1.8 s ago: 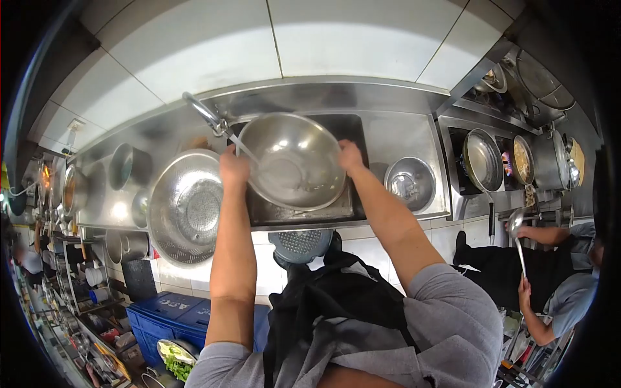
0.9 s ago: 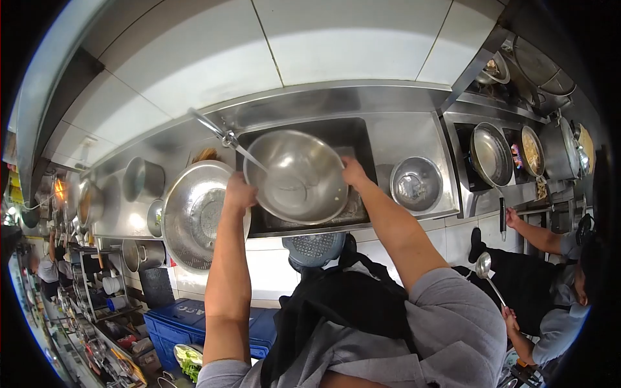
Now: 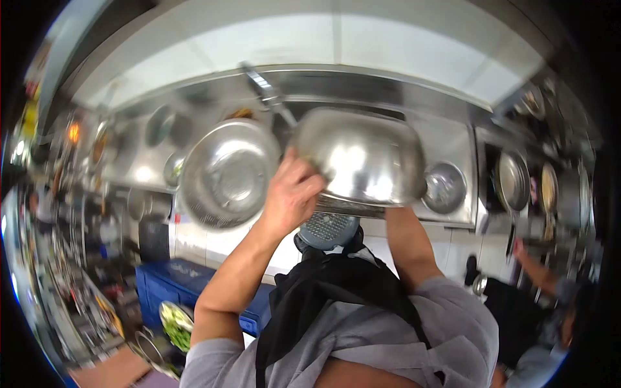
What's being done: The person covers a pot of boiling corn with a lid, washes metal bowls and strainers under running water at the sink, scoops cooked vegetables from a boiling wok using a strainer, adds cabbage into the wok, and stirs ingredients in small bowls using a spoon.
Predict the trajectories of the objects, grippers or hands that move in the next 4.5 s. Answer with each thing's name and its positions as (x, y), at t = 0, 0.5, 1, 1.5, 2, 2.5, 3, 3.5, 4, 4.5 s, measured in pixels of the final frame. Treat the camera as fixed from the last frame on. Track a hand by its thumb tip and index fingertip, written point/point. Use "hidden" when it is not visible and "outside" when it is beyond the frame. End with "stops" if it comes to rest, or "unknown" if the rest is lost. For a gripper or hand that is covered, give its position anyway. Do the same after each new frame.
large steel mixing bowl: (357, 158) (258, 170) (164, 202) (162, 285) (183, 302) (184, 293) (158, 294) (151, 288) (122, 290) (133, 297)
large perforated steel colander: (229, 175) (229, 175) (229, 175) (229, 175) (220, 182) (187, 197) (139, 252) (144, 292) (120, 291) (131, 297)
left hand: (311, 185)/(319, 185) (173, 207)/(166, 212) (167, 259)/(161, 255) (176, 326)/(171, 323) (194, 330)/(192, 329) (193, 322)/(192, 322) (166, 311)/(166, 310) (164, 313)/(164, 312) (134, 305)/(136, 306) (141, 304)/(145, 306)
right hand: (384, 157)/(390, 148) (341, 183)/(341, 152) (281, 113)/(281, 120) (264, 86)/(264, 91) (266, 167)/(272, 167) (244, 197)/(246, 192) (168, 232)/(169, 233) (145, 265)/(148, 261) (152, 235)/(153, 231) (121, 232)/(121, 232)

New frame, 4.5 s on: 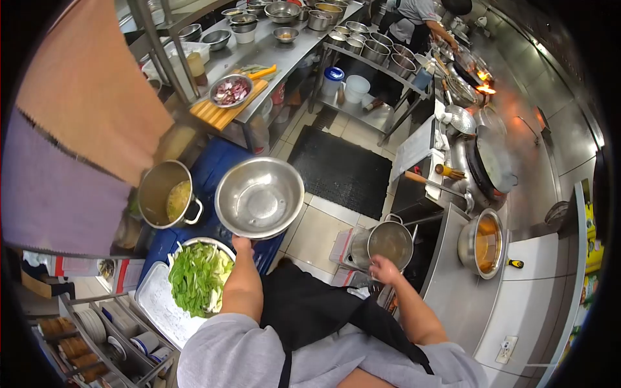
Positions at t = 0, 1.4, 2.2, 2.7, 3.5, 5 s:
white towel: (412, 150) (407, 139) (419, 146) stops
small steel bowl: (285, 35) (285, 35) (286, 34) (268, 55) (458, 113) (364, 34)
long steel ladle with wooden handle: (444, 189) (444, 189) (444, 189) (450, 197) (479, 158) (486, 177)
golden food chunks: (285, 36) (285, 36) (289, 35) (270, 52) (457, 116) (457, 125)
left hand: (245, 226)/(240, 224) (420, 115)/(420, 121) (310, 10)/(308, 11) (281, 38)/(278, 39) (458, 105)/(458, 104) (358, 20)/(361, 19)
right hand: (373, 269)/(372, 261) (427, 109)/(418, 109) (436, 158)/(435, 161) (429, 173)/(426, 173) (475, 147)/(484, 149) (464, 162)/(477, 163)

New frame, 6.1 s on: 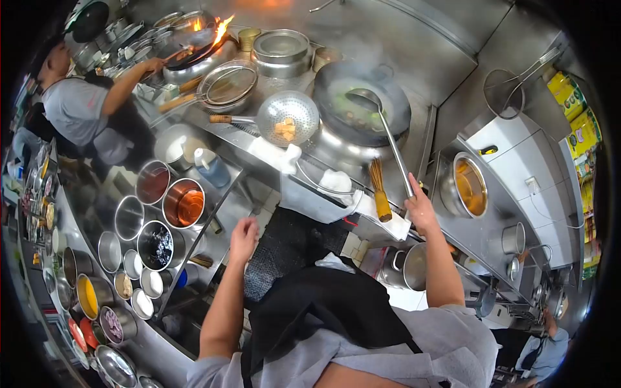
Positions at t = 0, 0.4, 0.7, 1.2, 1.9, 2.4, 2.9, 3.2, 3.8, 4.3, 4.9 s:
long steel ladle with wooden handle: (392, 144) (386, 130) (403, 125) hidden hidden hidden hidden (337, 226) (397, 138) (433, 151) (411, 183)
small steel bowl of ginger and garlic: outside outside outside outside outside outside outside outside (192, 386) hidden hidden
medium steel bowl: outside outside outside outside outside outside outside outside (257, 224) (279, 153) (291, 127)
sliced green vegetables: hidden hidden hidden hidden hidden hidden outside (171, 384) (254, 225) (273, 160) (284, 135)
left hand: (254, 225)/(255, 221) (274, 157)/(273, 153) (272, 171)/(273, 165) outside outside outside outside outside (232, 244)/(230, 238) (254, 173)/(252, 171) (266, 143)/(264, 137)
right hand: (410, 205)/(412, 178) (408, 182)/(407, 161) (403, 163)/(408, 146) (369, 151)/(376, 140) (194, 339)/(190, 334) outside (179, 374)/(175, 369) (199, 361)/(198, 355) (389, 173)/(399, 153) (414, 194)/(423, 185) (442, 182)/(443, 181)

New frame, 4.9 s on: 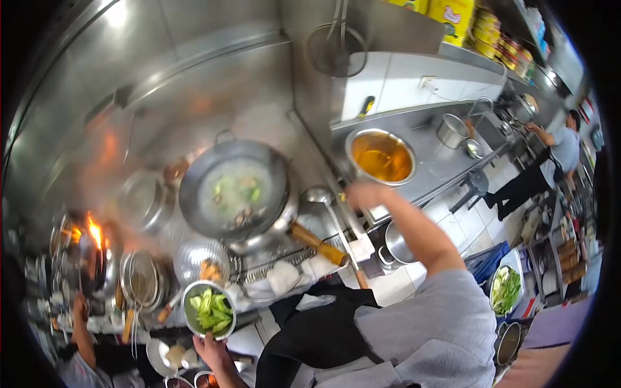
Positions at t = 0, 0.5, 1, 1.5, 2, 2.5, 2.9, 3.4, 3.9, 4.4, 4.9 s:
medium steel bowl: (209, 310) (213, 266) (202, 275) (194, 295) (195, 301) (191, 332) (194, 333) (195, 348) (198, 340) (198, 327) (196, 327)
wire mesh skimmer: (337, 50) (324, 55) (318, 64) (256, 93) (256, 169) (214, 189) (202, 196) (189, 241) (180, 190) (257, 181) (210, 192)
sliced green vegetables: (211, 311) (215, 267) (205, 276) (196, 296) (197, 301) (194, 332) (197, 333) (197, 347) (200, 341) (201, 326) (199, 327)
broccoli, carrot and mushroom pieces: (236, 197) (236, 197) (236, 197) (236, 197) (236, 197) (208, 191) (194, 200) (185, 245) (201, 277) stops
left hand: (209, 332)/(203, 328) (208, 294)/(200, 289) (203, 301)/(198, 296) (195, 319)/(191, 316) (197, 325)/(194, 323) (202, 354)/(193, 352) (203, 356)/(197, 354) (205, 368)/(200, 366) (208, 362)/(202, 360) (205, 348)/(200, 347) (204, 350)/(198, 347)
right hand: (353, 201)/(354, 195) outside outside (295, 164)/(288, 150) (305, 182)/(293, 175) (267, 204)/(262, 203) (267, 227)/(260, 221) (259, 265)/(246, 255) (264, 240)/(244, 226) (297, 191)/(292, 188) (259, 227)/(252, 216)

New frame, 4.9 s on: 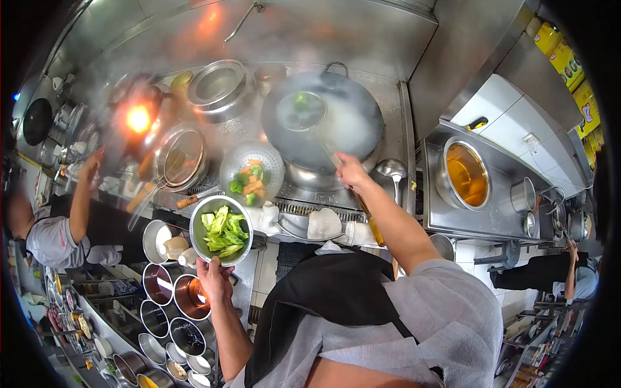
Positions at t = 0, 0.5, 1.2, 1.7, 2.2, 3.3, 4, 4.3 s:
medium steel bowl: (220, 230) (226, 241) (220, 240) (231, 234) (235, 230) (261, 152) (274, 144) (246, 215)
wire mesh skimmer: (301, 111) (278, 121) (255, 133) (358, 102) (303, 132) (346, 88) (406, 133) (427, 109)
sliced green vegetables: (223, 232) (241, 238) (238, 231) (243, 230) (230, 237) (249, 148) (312, 116) (312, 116)
left hand: (215, 258)/(210, 252) (215, 263)/(211, 259) (212, 261)/(210, 252) (222, 257)/(219, 249) (231, 256)/(226, 250) (249, 177)/(245, 172) (262, 169)/(262, 164) (237, 241)/(236, 231)
right hand: (339, 167)/(335, 154) (324, 193)/(321, 174) (322, 206)/(308, 178) (408, 151)/(400, 133) (367, 187)/(355, 168) (382, 192)/(382, 168) (404, 229)/(413, 209) (419, 198)/(426, 183)

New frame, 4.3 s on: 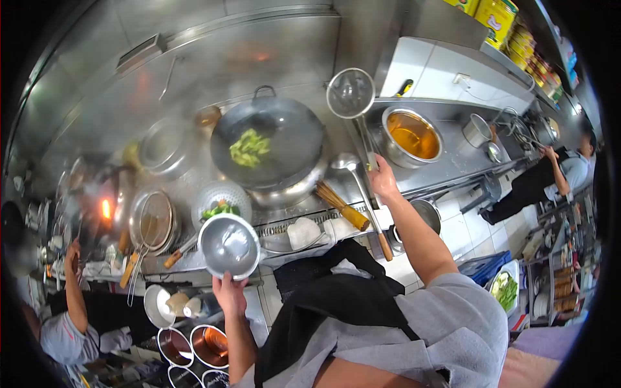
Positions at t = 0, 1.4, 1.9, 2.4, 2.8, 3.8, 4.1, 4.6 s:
medium steel bowl: (229, 246) (273, 159) (237, 197) (234, 210) (253, 200) (416, 222) (465, 175) (455, 176)
wire mesh skimmer: (350, 93) (352, 80) (383, 40) (379, 36) (384, 37) (384, 39) (384, 39) hidden
left hand: (230, 273)/(225, 265) (276, 190)/(264, 179) (247, 231)/(234, 224) (248, 244)/(234, 236) (260, 234)/(247, 226) (368, 263)/(368, 254) (335, 315)/(332, 307) (333, 353)/(332, 352)
right hand: (375, 171)/(376, 155) (398, 2)/(393, 6) outside outside outside (430, 230)/(427, 230) (462, 187)/(461, 187) (403, 298)/(398, 297)

